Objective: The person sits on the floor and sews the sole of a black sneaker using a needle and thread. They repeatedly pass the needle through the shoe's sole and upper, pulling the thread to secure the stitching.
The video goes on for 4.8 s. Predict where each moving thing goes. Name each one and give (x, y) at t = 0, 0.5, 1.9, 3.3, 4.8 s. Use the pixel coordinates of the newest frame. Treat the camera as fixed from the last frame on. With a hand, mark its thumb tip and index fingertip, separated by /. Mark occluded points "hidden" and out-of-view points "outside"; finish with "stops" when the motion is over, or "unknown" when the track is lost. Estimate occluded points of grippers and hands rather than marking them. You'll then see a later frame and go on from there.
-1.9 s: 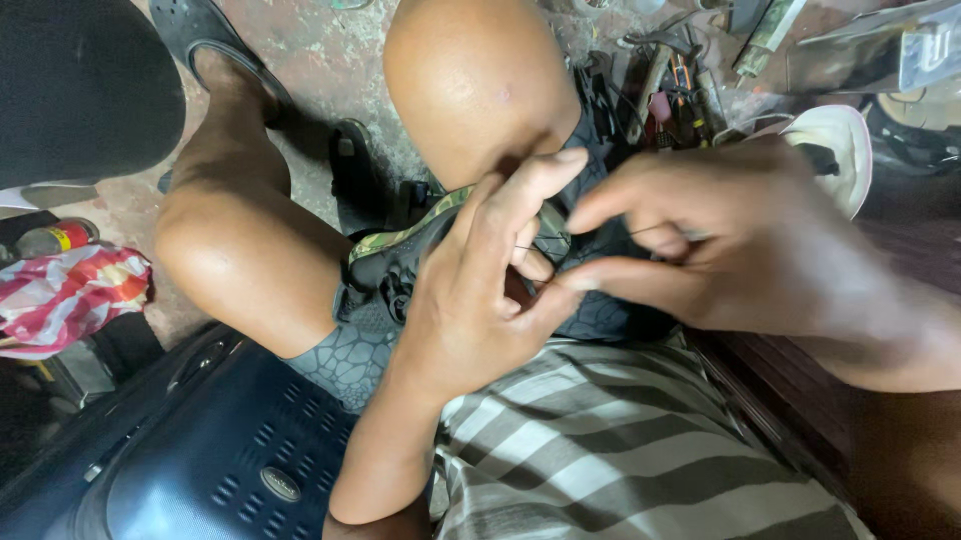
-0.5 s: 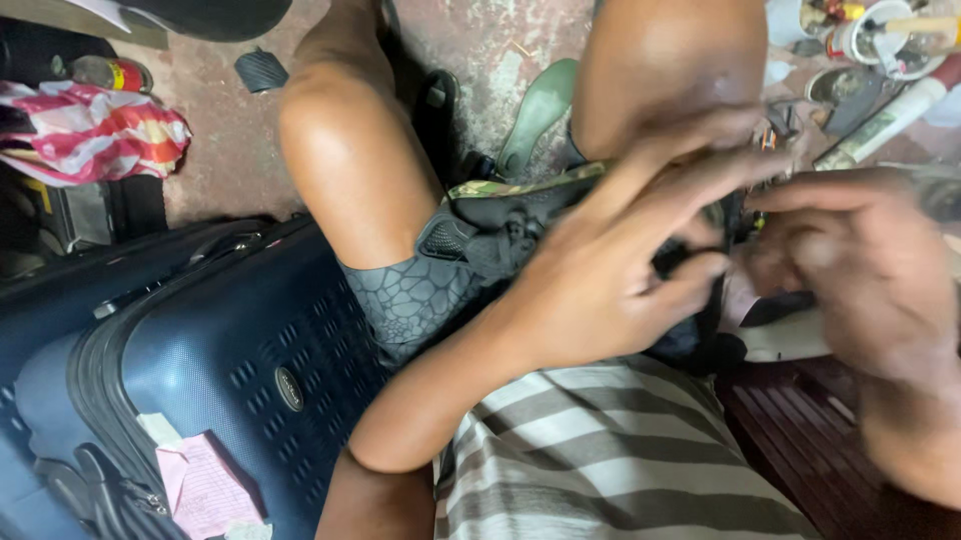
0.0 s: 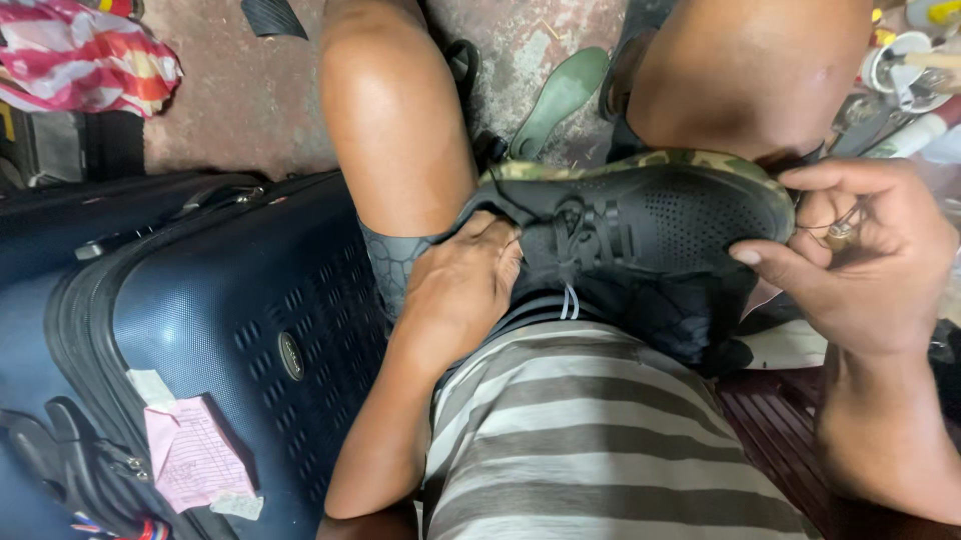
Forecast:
black sneaker with camouflage sole: (631, 218) (652, 208) (614, 208) (614, 221) (580, 217)
wooden-handled stitching awl: (841, 235) (866, 218) (826, 193) (801, 217) hidden
thin black thread: (818, 228) (493, 244) (327, 279) hidden hidden
left hand: (516, 243)/(512, 231) (470, 235)/(467, 228) (243, 278)/(255, 328) (470, 260)/(439, 287) (487, 238)/(464, 259)
right hand: (739, 243)/(800, 180) (773, 227)/(834, 178) (737, 195)/(785, 156) (703, 232)/(757, 177) (863, 217)/(863, 243)

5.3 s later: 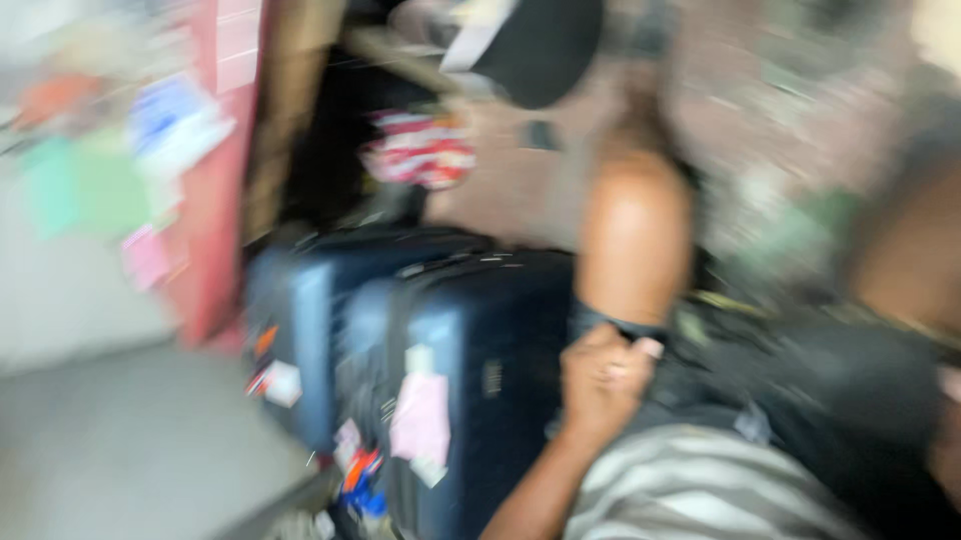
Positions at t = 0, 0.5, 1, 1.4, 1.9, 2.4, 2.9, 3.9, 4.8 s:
black sneaker with camouflage sole: (788, 375) (777, 357) (771, 377) (726, 352) (704, 350) (705, 341) (738, 330) (716, 358) (781, 374)
wooden-handled stitching awl: hidden hidden outside outside (930, 472) (902, 460) (884, 429) hidden outside
thin black thread: hidden hidden hidden hidden hidden hidden hidden (570, 310) (623, 273)
left hand: (653, 347)/(616, 380) (701, 368)/(676, 362) (705, 352)/(742, 344) (654, 326)/(697, 306) (626, 338)/(673, 301) (624, 371)/(685, 314) (674, 410)/(730, 327) (522, 307)/(529, 321) (581, 238)/(580, 247)
right hand: (856, 340)/(861, 336) (797, 266)/(800, 267) outside/(947, 436) outside (885, 488)/(878, 439) (872, 481)/(855, 429) (907, 489)/(889, 437) (859, 439)/(897, 385) (794, 440)/(806, 427)

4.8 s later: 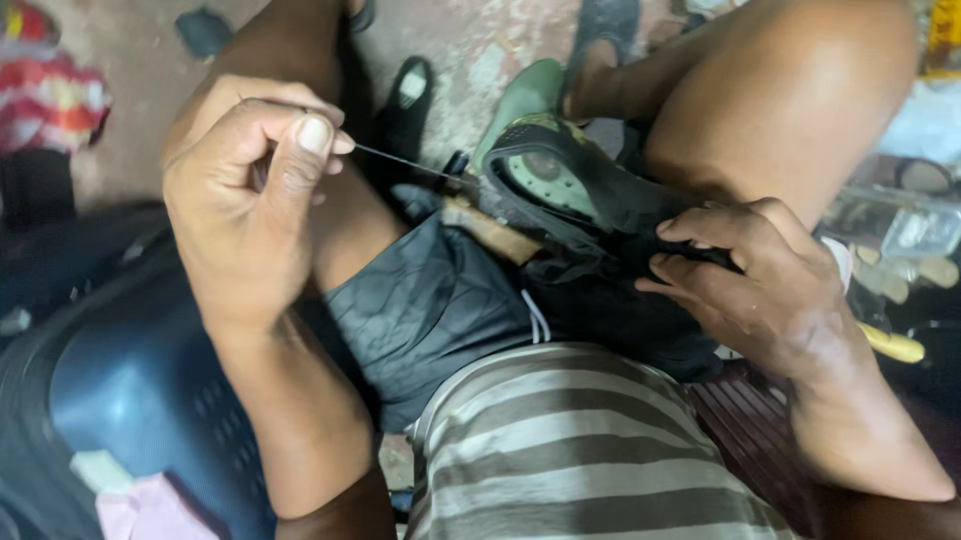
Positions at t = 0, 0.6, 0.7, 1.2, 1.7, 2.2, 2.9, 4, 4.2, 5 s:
black sneaker with camouflage sole: (623, 218) (634, 225) (627, 243) (608, 245) (599, 261) (604, 264) (590, 263) (500, 260) (492, 262) (489, 250)
wooden-handled stitching awl: (886, 343) (886, 343) (886, 343) (886, 343) (886, 343) (886, 343) (886, 343) (739, 226) (748, 221) (732, 215)
thin black thread: (405, 162) (600, 248) (595, 252) (571, 274) (547, 296) hidden hidden hidden hidden hidden
left hand: (315, 127)/(323, 143) (576, 246)/(570, 222) (586, 263)/(582, 248) (566, 278)/(565, 259) (518, 315)/(514, 290) (468, 352)/(466, 352) (515, 359)/(519, 332) (458, 304)/(478, 291) (456, 298)/(481, 284) (442, 268)/(465, 243)
right hand: (648, 280)/(660, 264) (667, 304)/(668, 287) (669, 308)/(659, 296) (673, 326)/(662, 308) (663, 332)/(665, 319) (661, 341)/(659, 326) (619, 363)/(631, 347) (722, 265)/(740, 254) (728, 247)/(736, 248) (730, 255)/(724, 234)

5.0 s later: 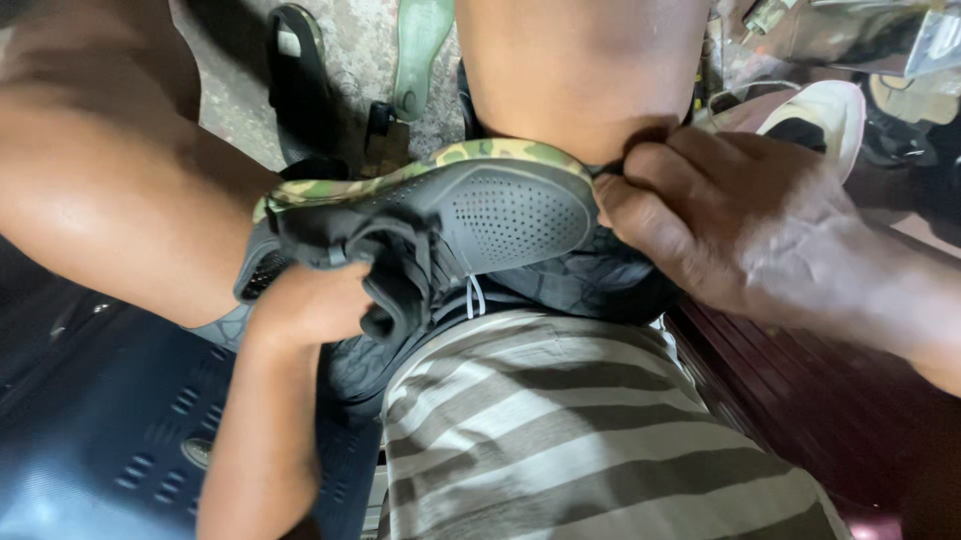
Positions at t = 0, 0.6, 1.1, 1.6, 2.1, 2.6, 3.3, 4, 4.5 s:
black sneaker with camouflage sole: (428, 233) (416, 230) (416, 234) (450, 230) (450, 230) (513, 231) (482, 211) (489, 211) (509, 203)
wooden-handled stitching awl: (613, 172) (630, 174) hidden hidden hidden (730, 198) (683, 226) (723, 207) (885, 166)
thin black thread: hidden hidden hidden hidden hidden hidden (509, 165) (548, 188) (648, 196)
left hand: (384, 266)/(403, 232) (388, 288)/(394, 254) (376, 297)/(376, 262) (302, 293)/(324, 261) (686, 194)/(668, 152) (578, 168)/(583, 136) (472, 142)/(470, 97) (481, 136)/(489, 107) (490, 147)/(503, 125)
right hand: (640, 208)/(619, 189) (624, 166)/(640, 165) (623, 204)/(705, 160) (685, 185)/(745, 150) (681, 215)/(757, 184) (604, 250)/(597, 188) (557, 245)/(568, 196) (589, 234)/(599, 227) (720, 207)/(733, 204)

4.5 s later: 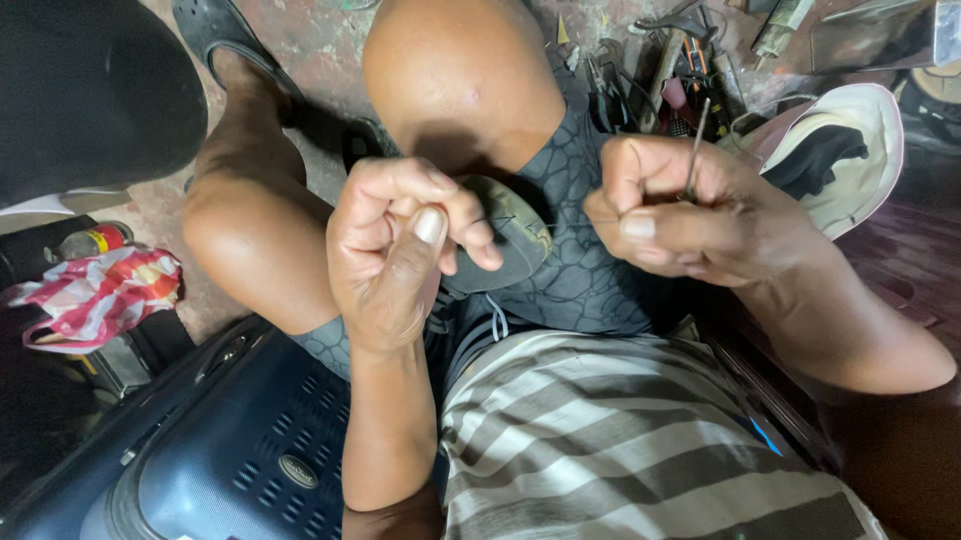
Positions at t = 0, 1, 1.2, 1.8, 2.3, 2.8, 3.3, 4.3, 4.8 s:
black sneaker with camouflage sole: (488, 243) (425, 265) (426, 267) (435, 270) (425, 276) (471, 290) (486, 292) (484, 251) (472, 273)
wooden-handled stitching awl: (691, 183) (809, 139) (770, 171) (688, 239) (649, 271) (663, 269) hidden hidden hidden
thin black thread: (563, 225) (635, 233) (606, 258) (604, 306) (595, 300) (426, 235) (273, 285) (388, 349) (404, 332)
left hand: (434, 208)/(441, 192) (570, 309)/(623, 209) (593, 312)/(595, 198) (612, 303)/(559, 146) (586, 299)/(519, 129) (523, 307)/(500, 201) (234, 321)/(235, 323) (350, 348)/(361, 358) (393, 340)/(363, 360)
right hand: (633, 225)/(645, 221) (679, 161)/(712, 136) (632, 213)/(646, 179) (678, 119)/(666, 105) (684, 265)/(642, 220) (654, 309)/(603, 240) (604, 289)/(591, 222) (580, 232)/(582, 173) (565, 279)/(559, 206)

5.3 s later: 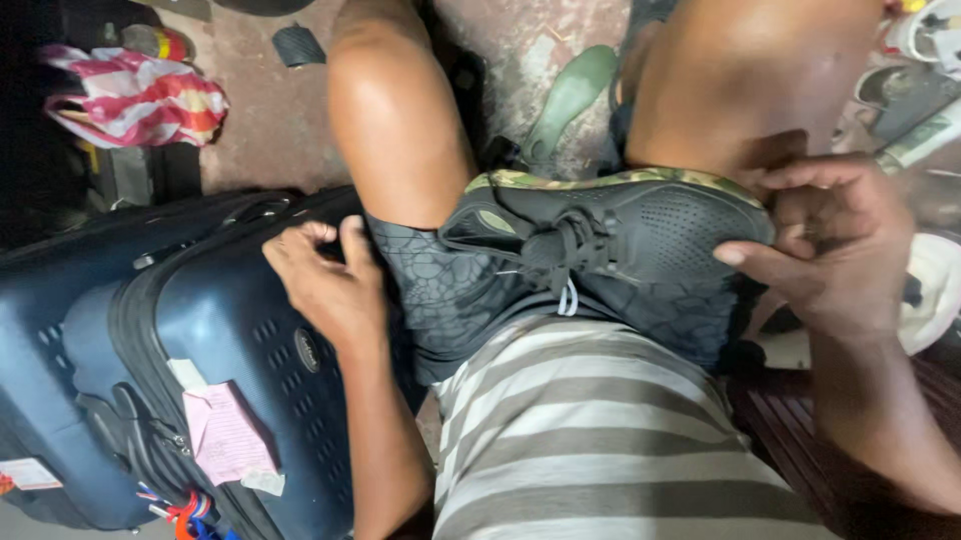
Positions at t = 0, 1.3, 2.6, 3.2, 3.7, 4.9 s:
black sneaker with camouflage sole: (608, 229) (642, 231) (617, 248) (609, 243) (592, 241) (540, 223)
wooden-handled stitching awl: hidden (858, 226) (816, 257) (787, 257) (764, 257) (820, 276)
thin black thread: (503, 272) (536, 278) (501, 267) hidden hidden hidden
left hand: (337, 228)/(318, 242) (471, 266)/(450, 262) (381, 261)/(392, 251) (503, 267)/(496, 274) (503, 251)/(501, 264) (507, 249)/(513, 226)
right hand: (724, 251)/(774, 190) (767, 261)/(814, 182) (728, 269)/(775, 213) (709, 278)/(749, 212) (688, 286)/(712, 214) (755, 311)/(765, 198)

